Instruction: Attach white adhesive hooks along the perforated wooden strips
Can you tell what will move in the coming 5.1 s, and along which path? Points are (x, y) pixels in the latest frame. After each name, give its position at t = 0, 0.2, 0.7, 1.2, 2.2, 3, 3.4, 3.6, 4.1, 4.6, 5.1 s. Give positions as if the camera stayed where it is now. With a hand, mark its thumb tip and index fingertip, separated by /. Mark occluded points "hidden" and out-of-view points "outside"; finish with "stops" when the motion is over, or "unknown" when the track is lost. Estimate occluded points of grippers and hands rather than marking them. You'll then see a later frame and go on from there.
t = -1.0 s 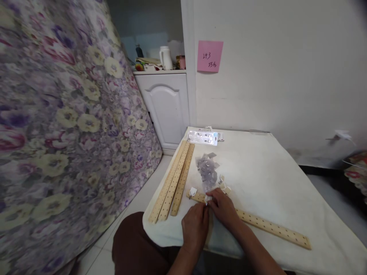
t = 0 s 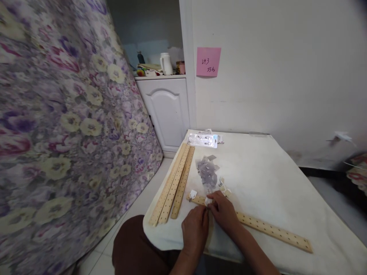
white adhesive hook: hidden hidden hidden hidden (231, 191) (231, 191) (231, 191) (231, 191) (229, 190) (237, 195) (238, 207)
left hand: (205, 211)/(207, 211) (205, 212)/(207, 211) (204, 210)/(207, 210) (205, 210)/(206, 212) (205, 212)/(204, 208) (202, 212)/(204, 211) (203, 212)/(204, 211) (203, 211)/(204, 211) (204, 211)/(205, 212) (205, 213)/(206, 213) (233, 202)/(233, 200)
right hand: (212, 205)/(207, 198) (212, 205)/(207, 199) (212, 204)/(207, 200) (213, 205)/(208, 197) (260, 223)/(257, 212) (260, 231)/(255, 222) (258, 229)/(253, 221) (257, 227)/(254, 217) (232, 194)/(228, 188) (238, 194)/(241, 195) (244, 210)/(239, 208)

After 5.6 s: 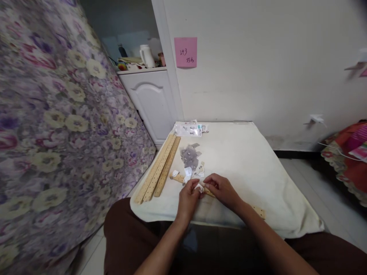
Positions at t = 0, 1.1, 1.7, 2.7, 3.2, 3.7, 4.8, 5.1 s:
left hand: (202, 186)/(200, 181) (198, 197)/(201, 195) (196, 196)/(198, 194) (196, 195)/(199, 194) (196, 196)/(198, 192) (193, 198)/(199, 186) stops

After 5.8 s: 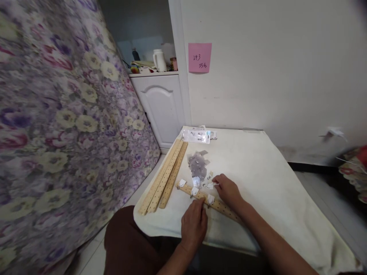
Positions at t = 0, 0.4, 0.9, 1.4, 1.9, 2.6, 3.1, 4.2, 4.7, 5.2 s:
white adhesive hook: (214, 183) (210, 181) (212, 176) (227, 191) (225, 211) (229, 215) (235, 219) (228, 208) stops
left hand: (202, 211)/(205, 199) (202, 212)/(205, 200) (202, 211)/(205, 200) (204, 210)/(206, 203) (222, 204)/(220, 210) (226, 209)/(220, 214) (233, 217)/(228, 220) (224, 228)/(228, 231) (221, 229)/(227, 216) (223, 227)/(228, 214)
right hand: (218, 186)/(213, 183) (216, 182)/(209, 179) (217, 177)/(215, 179) (229, 191)/(230, 193) (226, 208)/(226, 210) (226, 208)/(227, 203) (233, 212)/(232, 212) (227, 204)/(227, 204) stops

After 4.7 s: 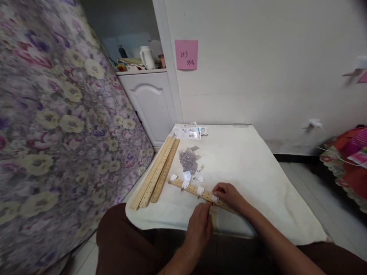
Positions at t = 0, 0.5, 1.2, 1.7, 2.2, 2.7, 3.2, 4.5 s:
white adhesive hook: (200, 179) (200, 179) (200, 179) (200, 179) (200, 179) (200, 179) (200, 179) (208, 174)
left hand: (209, 217)/(214, 205) (210, 216)/(215, 204) (208, 213)/(215, 199) (207, 214)/(216, 198) (207, 211)/(215, 199) (207, 211)/(212, 200) (208, 212)/(214, 207) (202, 174)/(203, 175)
right hand: (215, 194)/(214, 195) (216, 194)/(215, 195) (216, 194)/(214, 195) (215, 198)/(215, 196) (214, 197)/(215, 195) (216, 192)/(214, 193) (216, 191)/(215, 192) (222, 179)/(220, 178)

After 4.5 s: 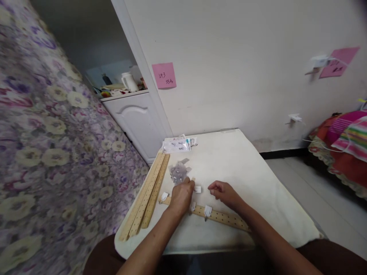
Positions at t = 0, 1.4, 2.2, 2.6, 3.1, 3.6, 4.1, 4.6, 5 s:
white adhesive hook: (198, 189) (228, 214) (227, 217) stops
left hand: (191, 189)/(193, 191) (222, 229)/(225, 229) (221, 240)/(227, 241) (221, 237)/(227, 232) (221, 234)/(228, 220) stops
right hand: (211, 191)/(210, 190) (226, 209)/(225, 210) (225, 211)/(224, 213) (226, 212)/(224, 214) (225, 212)/(224, 215) (224, 212)/(224, 216) (225, 213)/(224, 216) (226, 215)/(223, 215) (227, 218)/(224, 215)

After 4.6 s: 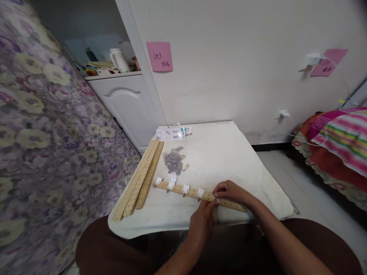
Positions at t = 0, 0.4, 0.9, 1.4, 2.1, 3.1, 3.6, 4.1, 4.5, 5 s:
white adhesive hook: (187, 166) (187, 166) (187, 166) (187, 166) (187, 166) (187, 166) (187, 166) (186, 166) (188, 165) (216, 176)
left hand: (210, 213)/(219, 201) (211, 213)/(219, 201) (210, 213)/(216, 199) (210, 214)/(215, 201) (210, 215)/(218, 201) (209, 216)/(218, 201) (210, 214)/(217, 201) (184, 171)/(186, 169) (184, 165)/(186, 166) (209, 184)/(216, 182)
right hand: (217, 196)/(214, 197) (217, 199)/(214, 197) (218, 195)/(214, 193) (217, 194)/(214, 194) (219, 199)/(214, 194) (218, 200)/(214, 195) (219, 194)/(214, 190) (218, 186)/(215, 184) (218, 183)/(215, 182) (224, 173)/(216, 175)

